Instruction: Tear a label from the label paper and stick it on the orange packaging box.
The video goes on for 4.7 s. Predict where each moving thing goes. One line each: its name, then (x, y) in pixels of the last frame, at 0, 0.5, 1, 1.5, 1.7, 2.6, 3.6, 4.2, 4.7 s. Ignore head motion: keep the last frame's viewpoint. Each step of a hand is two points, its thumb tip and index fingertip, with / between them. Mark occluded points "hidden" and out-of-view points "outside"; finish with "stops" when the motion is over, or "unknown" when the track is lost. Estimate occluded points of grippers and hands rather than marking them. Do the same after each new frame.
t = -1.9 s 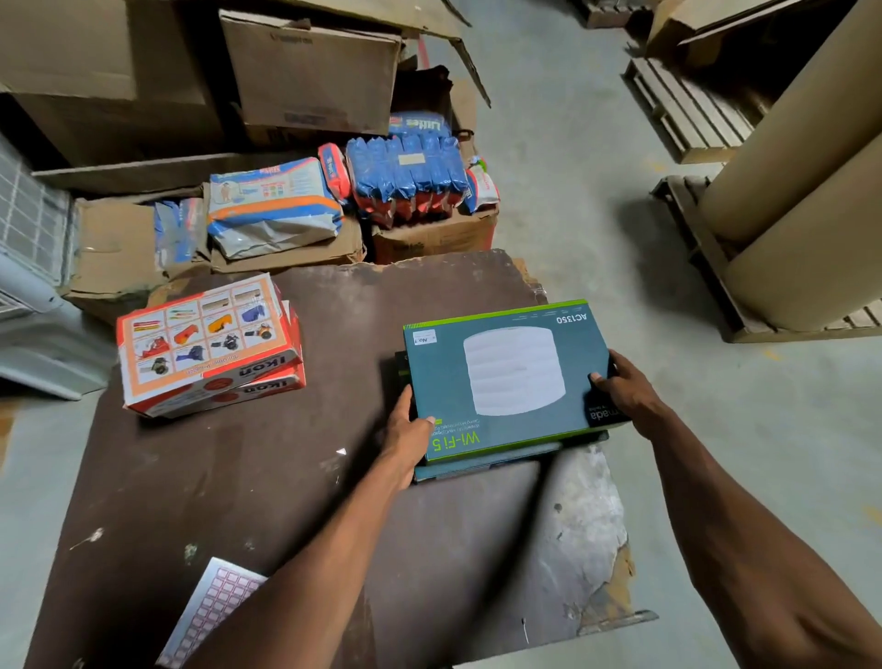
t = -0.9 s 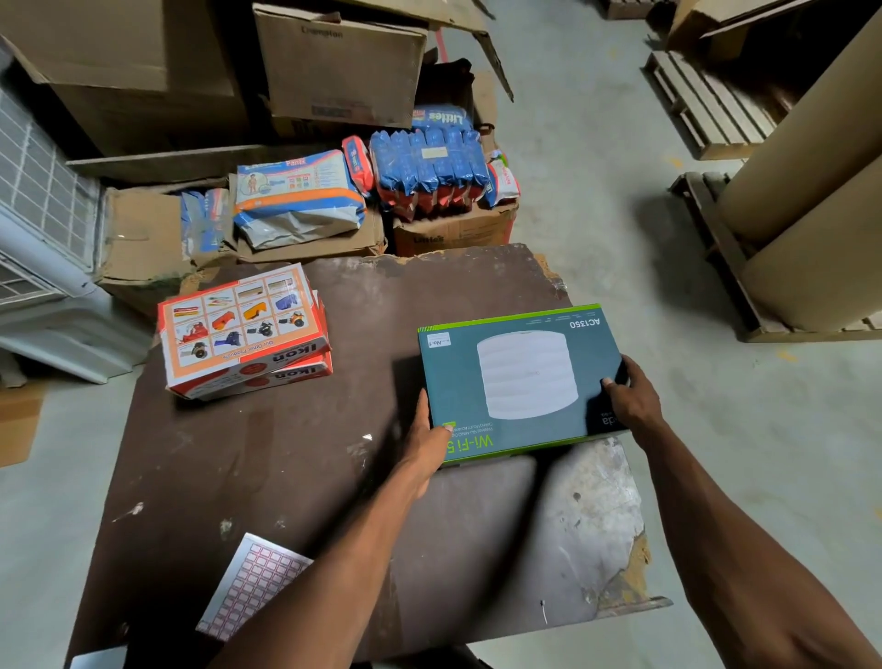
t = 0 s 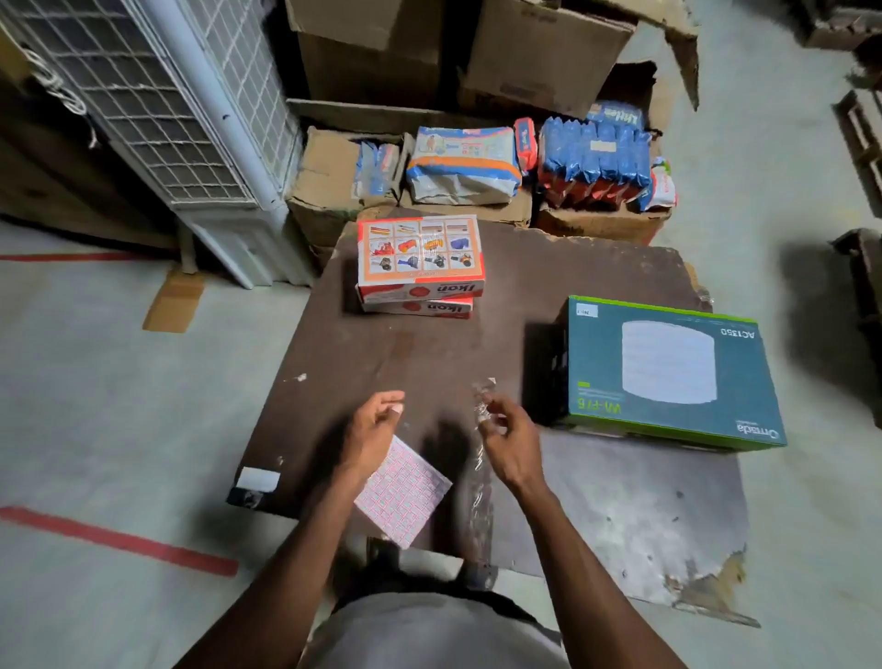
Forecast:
sheet of red-and-white labels: (398, 490) (390, 484) (391, 482) (394, 482) (383, 456) (376, 384) (377, 396) (388, 391) (407, 441)
small red-and-white label: hidden hidden hidden hidden hidden hidden hidden (379, 386) (384, 405)
left hand: (397, 413)/(407, 400) (337, 486)/(332, 470) (339, 488)/(336, 474) (344, 470)/(348, 453) (345, 452)/(351, 431) (362, 387)/(361, 360) (371, 388)/(361, 364) (375, 404)/(373, 373) (366, 412)/(363, 389)
right hand: (480, 422)/(480, 406) (380, 499)/(381, 470) (368, 513)/(376, 481) (379, 491)/(380, 468) (368, 454)/(364, 441) (377, 395)/(376, 388) (378, 393)/(376, 394) (387, 391)/(377, 398) (392, 406)/(382, 408)

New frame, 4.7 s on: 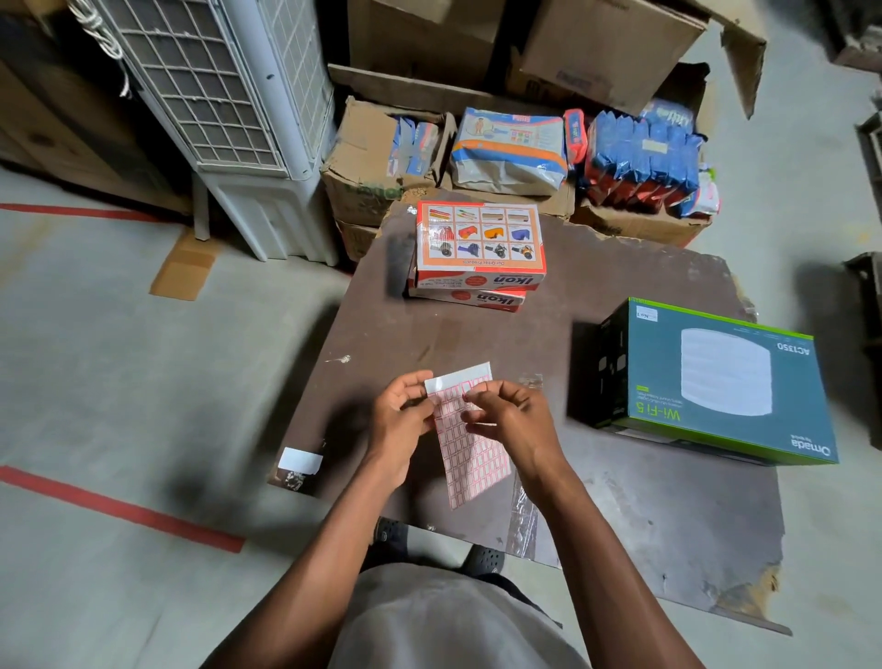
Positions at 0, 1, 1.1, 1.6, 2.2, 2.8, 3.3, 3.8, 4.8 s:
sheet of red-and-white labels: (469, 433) (459, 452) stops
orange Ikon packaging box: (481, 244) (481, 244) (481, 244) (478, 238) (479, 251) (489, 300) (485, 334) stops
small red-and-white label: (467, 397) (472, 339) (485, 312) hidden hidden hidden (506, 344) (503, 363) (507, 355)
left hand: (436, 401)/(434, 377) (427, 341)/(419, 333) (428, 307)/(419, 299) (453, 264)/(417, 236) (449, 264)/(409, 246) (470, 298)/(435, 264) (480, 356)/(469, 301) (492, 371)/(472, 312) (483, 369)/(463, 304)
right hand: (475, 399)/(465, 400) (475, 343)/(479, 352) (481, 314)/(489, 314) (488, 255)/(517, 223) (489, 273)/(525, 243) (502, 350)/(546, 315) (511, 343)/(510, 339) (511, 366)/(506, 367) (515, 356)/(509, 360)

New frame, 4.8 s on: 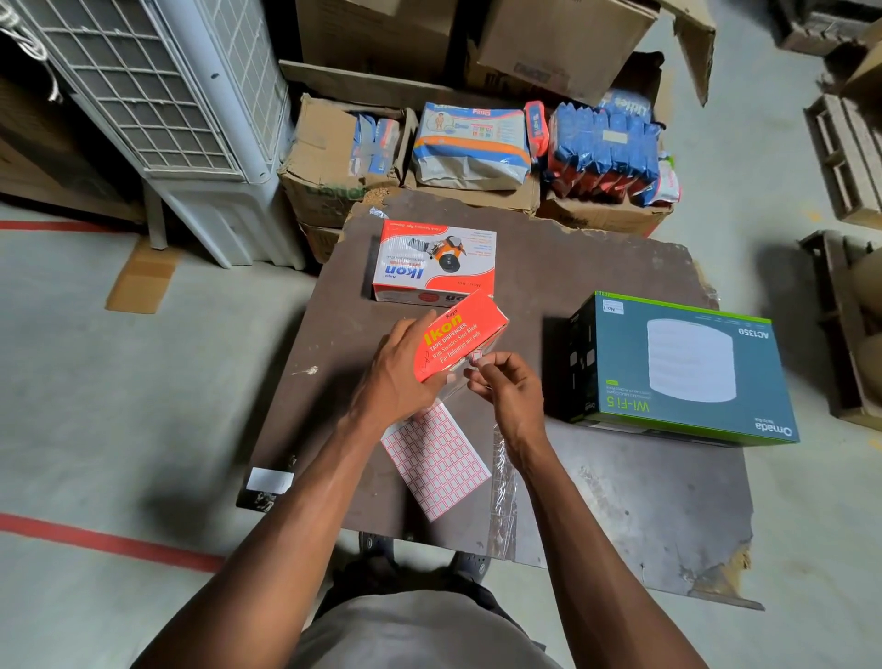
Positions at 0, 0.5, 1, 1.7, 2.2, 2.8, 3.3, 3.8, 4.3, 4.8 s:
right hand: (482, 361)/(477, 365) (480, 357)/(473, 360) (470, 357)/(464, 366) (469, 356)/(465, 367) (467, 354)/(465, 365) (468, 357)/(469, 368) (464, 355)/(471, 366) (467, 357)/(472, 367) stops

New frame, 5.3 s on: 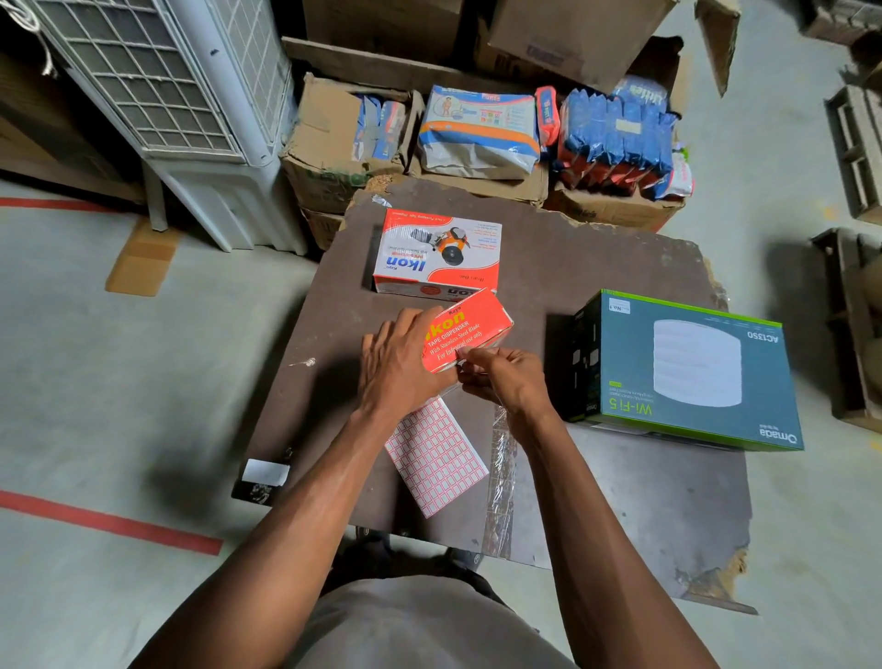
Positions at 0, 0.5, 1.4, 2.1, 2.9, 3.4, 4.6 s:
right hand: (463, 350)/(462, 363) (460, 346)/(466, 358) (462, 349)/(462, 360) (468, 345)/(468, 355) (457, 346)/(453, 336) (465, 353)/(461, 339) (503, 347)/(512, 326)

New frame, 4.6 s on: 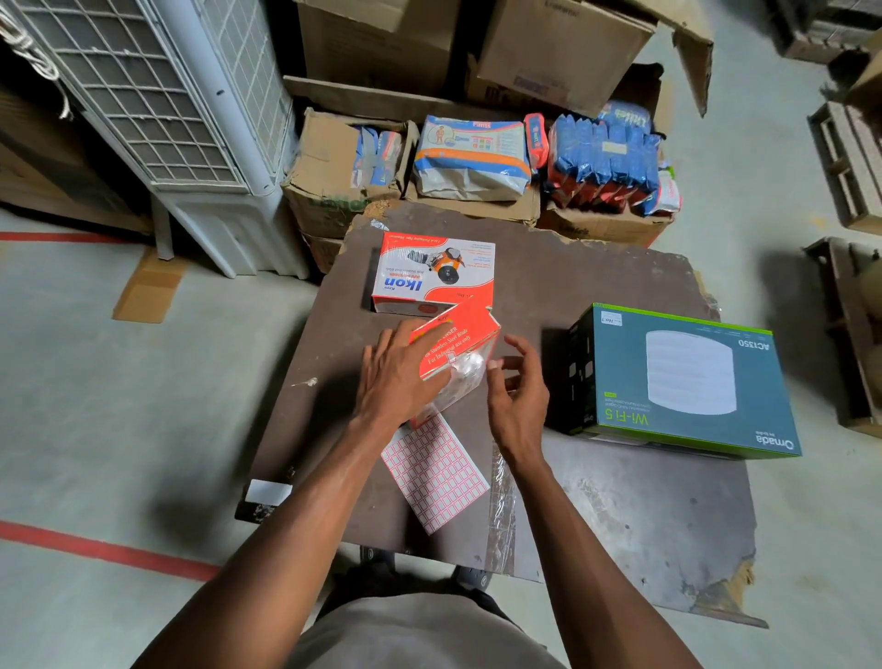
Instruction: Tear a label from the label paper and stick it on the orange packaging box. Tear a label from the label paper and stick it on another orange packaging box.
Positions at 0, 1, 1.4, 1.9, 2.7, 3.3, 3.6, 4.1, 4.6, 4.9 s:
sheet of red-and-white labels: (433, 469) (433, 469) (433, 469) (433, 469) (433, 469) (429, 470) (429, 470) (431, 470) (421, 454) (425, 423)
orange Ikon packaging box: (451, 353) (436, 307) (434, 274) stops
left hand: (450, 374)/(443, 318) (378, 320)/(366, 294) (381, 301)/(374, 277) (380, 296)/(371, 272) (386, 446)/(385, 428) (391, 465)/(384, 443) (399, 468)/(385, 443) (391, 467)/(386, 453) (406, 434)/(396, 406) (403, 408)/(404, 401)
right hand: (496, 360)/(504, 340) (492, 332)/(502, 325) (482, 302)/(492, 288) (471, 302)/(493, 285) (448, 432)/(451, 413) (423, 484)/(431, 460) (425, 492)/(429, 461) (428, 496)/(429, 458) (422, 433)/(416, 419) (414, 412)/(406, 395)

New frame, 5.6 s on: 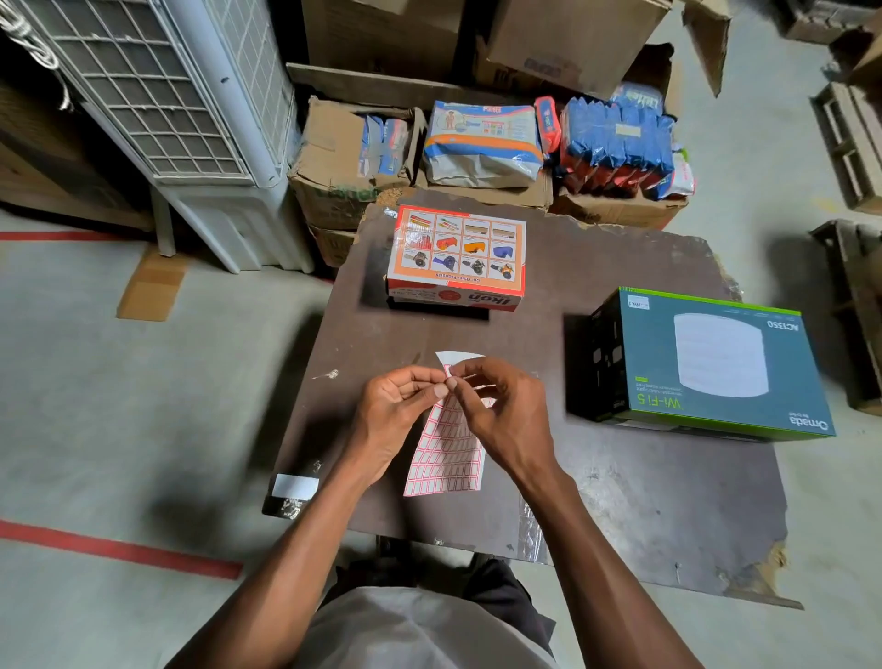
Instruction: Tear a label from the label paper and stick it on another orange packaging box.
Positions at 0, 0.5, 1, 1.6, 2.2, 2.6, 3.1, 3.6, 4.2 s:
sheet of red-and-white labels: (448, 430) (432, 431) (425, 426) (439, 447) (442, 479) stops
small red-and-white label: hidden hidden (454, 370) (455, 380) (458, 387) (457, 385) (457, 385) (468, 389) (485, 335)
left hand: (444, 390)/(445, 380) (440, 383)/(448, 378) (441, 378)/(446, 380) (418, 413)/(426, 412) (437, 392)/(444, 407) (452, 384)/(457, 391) (459, 381)/(451, 368) (468, 386)/(463, 369) (448, 322)/(445, 324)
right hand: (456, 379)/(455, 374) (454, 379)/(449, 370) (461, 369)/(455, 373) (466, 379)/(463, 385) (471, 386)/(467, 387) (467, 383)/(466, 378) (479, 383)/(473, 380) (476, 389)/(474, 393) (492, 334)/(488, 341)

